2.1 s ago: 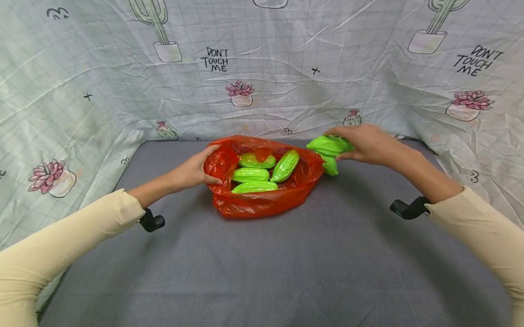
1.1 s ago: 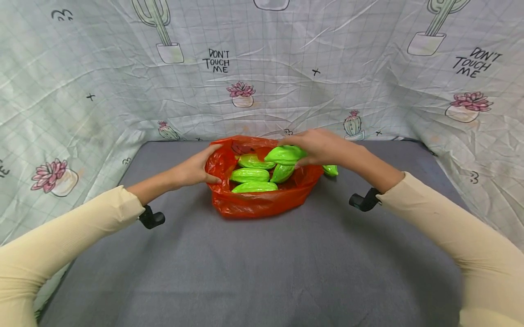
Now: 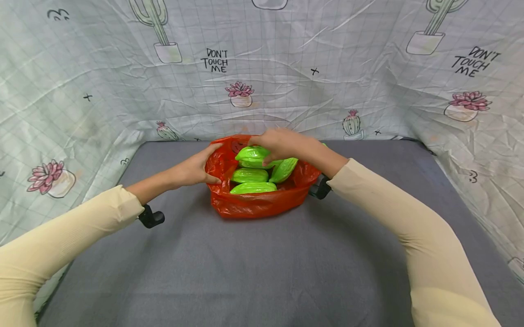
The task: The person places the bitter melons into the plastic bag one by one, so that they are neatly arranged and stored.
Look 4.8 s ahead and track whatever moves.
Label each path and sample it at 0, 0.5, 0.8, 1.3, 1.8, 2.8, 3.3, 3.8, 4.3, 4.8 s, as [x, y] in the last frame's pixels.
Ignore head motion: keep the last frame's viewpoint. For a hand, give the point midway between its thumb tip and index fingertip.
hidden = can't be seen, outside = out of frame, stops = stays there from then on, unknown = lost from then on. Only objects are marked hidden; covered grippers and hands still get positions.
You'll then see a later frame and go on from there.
green bitter melon: [323, 145] [323, 145] [323, 145] [323, 145] [323, 145] [323, 145] [323, 145] [323, 145] [323, 145] [329, 159]
right hand: [254, 158] [247, 152] [246, 150] [246, 150] [246, 151] [248, 153] [248, 152] [260, 148] [315, 148] [329, 162]

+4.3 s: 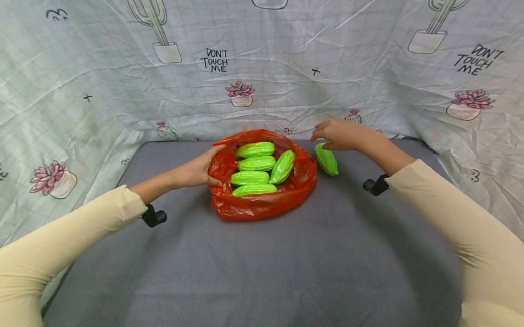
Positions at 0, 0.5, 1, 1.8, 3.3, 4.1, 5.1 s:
green bitter melon: [326, 159] [330, 161] [341, 168] [345, 165] [346, 161] [342, 161] [332, 162]
right hand: [316, 148] [330, 162] [336, 168] [337, 167] [340, 164] [336, 163] [325, 164]

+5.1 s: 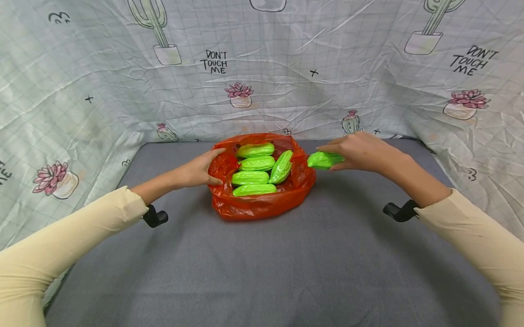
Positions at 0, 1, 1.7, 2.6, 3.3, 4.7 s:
green bitter melon: [328, 161] [302, 158] [275, 166] [263, 174] [289, 178] [285, 183]
right hand: [324, 163] [300, 160] [272, 167] [259, 175] [290, 179] [283, 184]

